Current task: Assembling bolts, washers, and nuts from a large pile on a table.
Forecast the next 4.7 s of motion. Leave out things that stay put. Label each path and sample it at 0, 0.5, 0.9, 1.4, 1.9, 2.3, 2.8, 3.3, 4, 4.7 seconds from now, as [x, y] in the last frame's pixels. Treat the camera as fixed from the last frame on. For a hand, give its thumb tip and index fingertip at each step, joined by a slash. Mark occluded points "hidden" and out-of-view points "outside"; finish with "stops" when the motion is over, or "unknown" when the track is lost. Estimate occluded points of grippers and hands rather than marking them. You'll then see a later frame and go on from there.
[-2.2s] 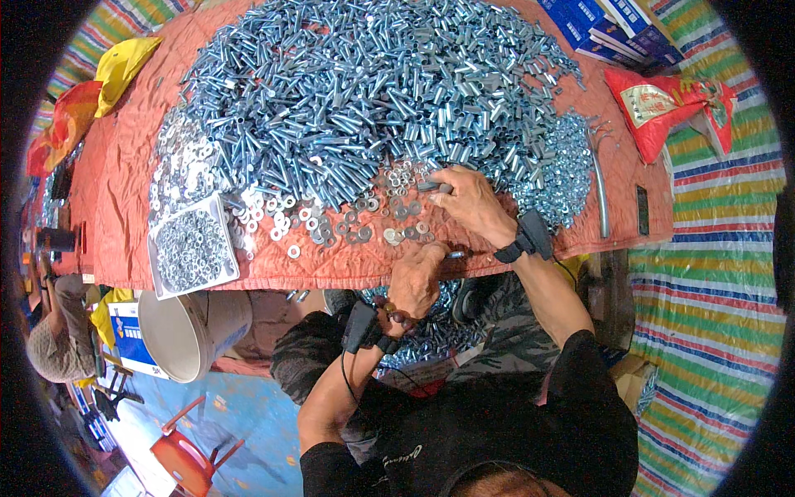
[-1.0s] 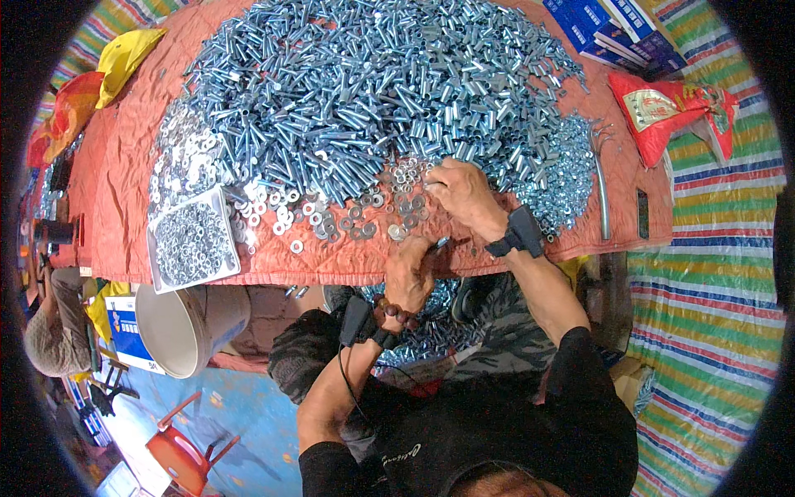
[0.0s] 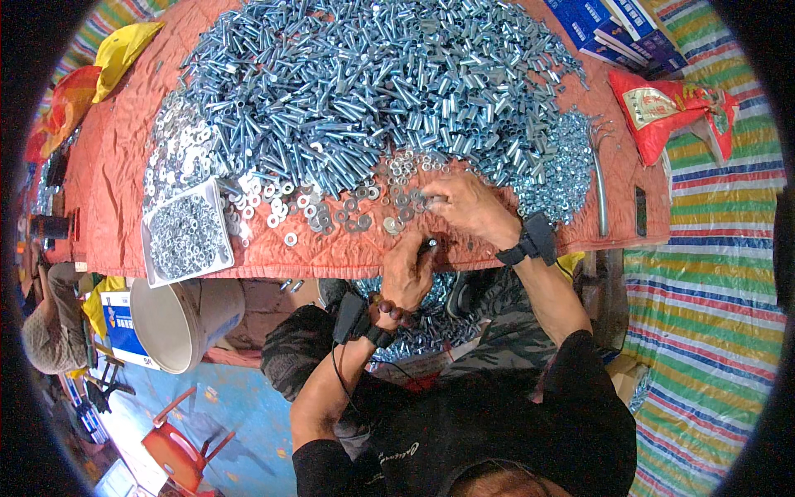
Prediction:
flat metal washer: hidden [444, 225] [453, 230] [456, 230] [457, 236] [458, 240] stops
steel expansion sleeve: hidden hidden hidden hidden hidden hidden [464, 205] [451, 225] [452, 219] [435, 226]
left hand: [429, 252]/[428, 243] [429, 247]/[428, 237] [426, 248]/[426, 241] [427, 247]/[425, 241] [428, 246]/[434, 230] [426, 247]/[430, 235] [424, 242]/[424, 232] [427, 243]/[426, 234] [427, 243]/[429, 233] [423, 242]/[427, 226]
right hand: [433, 204]/[427, 195] [444, 224]/[440, 225] [450, 224]/[447, 231] [450, 226]/[449, 225] [444, 247]/[436, 227] [449, 238]/[440, 224] [465, 209]/[467, 195] [465, 227]/[455, 215] [462, 228]/[453, 206] [441, 237]/[437, 210]

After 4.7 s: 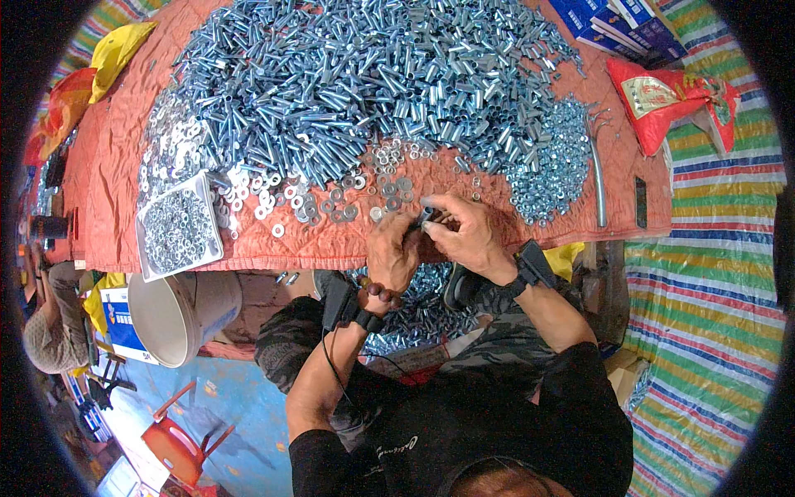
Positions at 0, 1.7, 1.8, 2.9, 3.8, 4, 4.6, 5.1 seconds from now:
steel expansion sleeve: [426, 216] [408, 236] [407, 236] [408, 234] [411, 231] [409, 227] stops
right hand: [431, 226]/[427, 199] [448, 227]/[445, 215] [448, 229]/[445, 216] [446, 230]/[449, 228] [432, 225]/[430, 222] [439, 212]/[437, 207] [441, 238]/[443, 228] [439, 247]/[442, 234]

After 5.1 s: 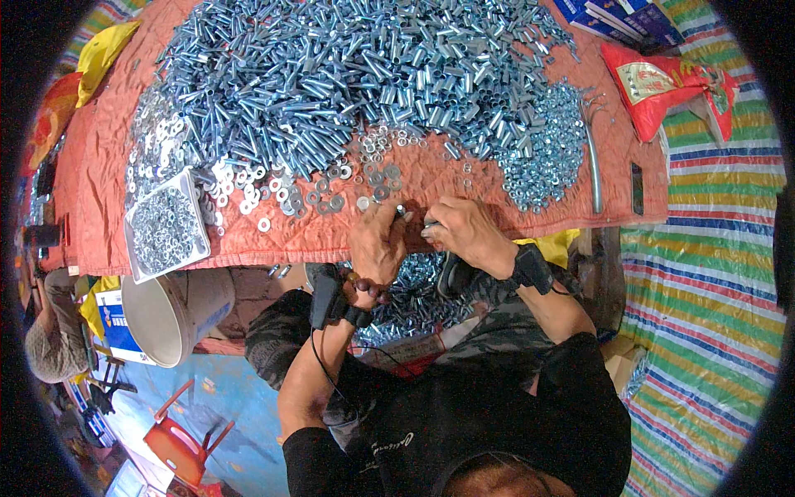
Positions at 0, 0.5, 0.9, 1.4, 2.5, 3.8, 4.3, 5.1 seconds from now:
flat metal washer: [429, 231] [409, 213] [408, 215] [406, 216] [409, 213] [413, 215] [413, 213] hidden
left hand: [405, 217]/[401, 204] [402, 224]/[405, 205] [405, 225]/[407, 211] [403, 227]/[405, 216] [404, 224]/[405, 214] [405, 225]/[405, 214] [407, 222]/[406, 214] [419, 261]/[423, 248]
right hand: [429, 236]/[432, 222] [412, 208]/[415, 207] [455, 180]/[455, 182] [498, 183]/[498, 177] [493, 192]/[493, 186] [428, 223]/[431, 187] [455, 217]/[432, 198] [407, 155]/[408, 146]

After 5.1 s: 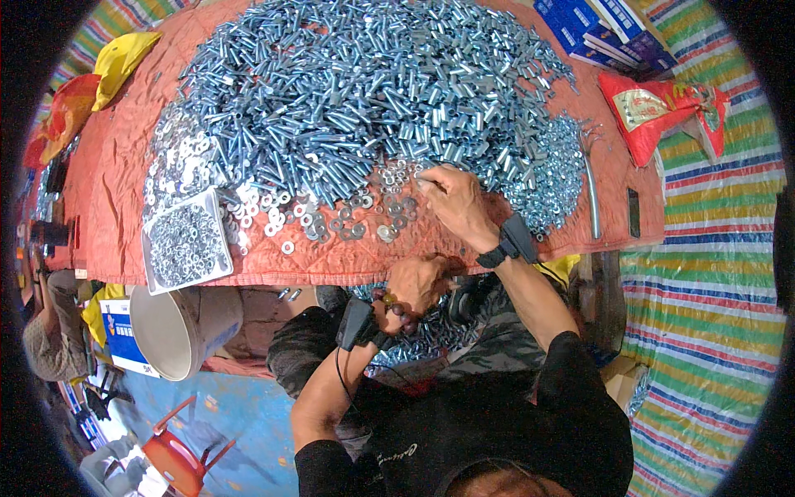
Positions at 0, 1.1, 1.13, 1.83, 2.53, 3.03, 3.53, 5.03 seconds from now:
left hand: [430, 285]/[433, 274] [408, 245]/[404, 237] [402, 238]/[398, 229] [421, 253]/[421, 244] [418, 256]/[423, 242] [422, 263]/[429, 246] [426, 252]/[424, 240] [422, 247]/[421, 231]
right hand: [422, 187]/[422, 178] [378, 205]/[389, 198] [381, 206]/[392, 200] [425, 200]/[424, 198] [410, 209]/[408, 205] [399, 185]/[380, 183] [436, 165]/[435, 156] [454, 223]/[443, 204]

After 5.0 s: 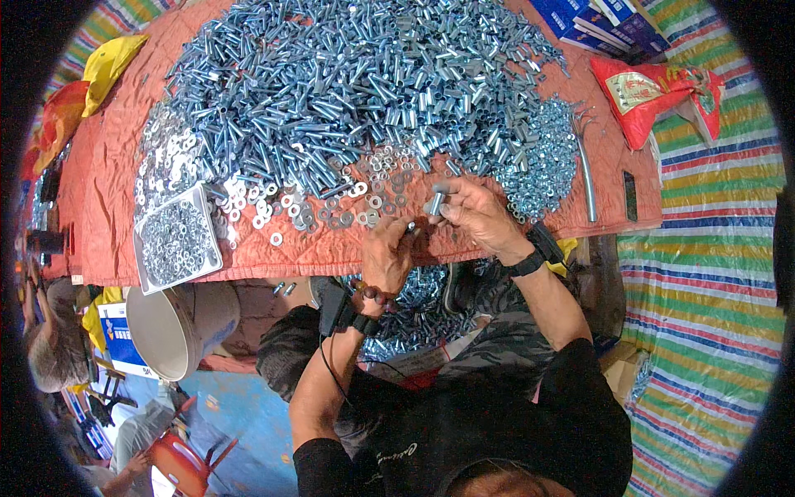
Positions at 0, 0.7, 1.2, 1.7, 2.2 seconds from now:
steel expansion sleeve: [437, 203] [418, 218] [413, 228] [406, 235] [407, 235]
right hand: [445, 208]/[433, 189] [423, 231]/[419, 212] [423, 230]/[412, 202] [411, 180]/[410, 163] [421, 183]/[424, 179]

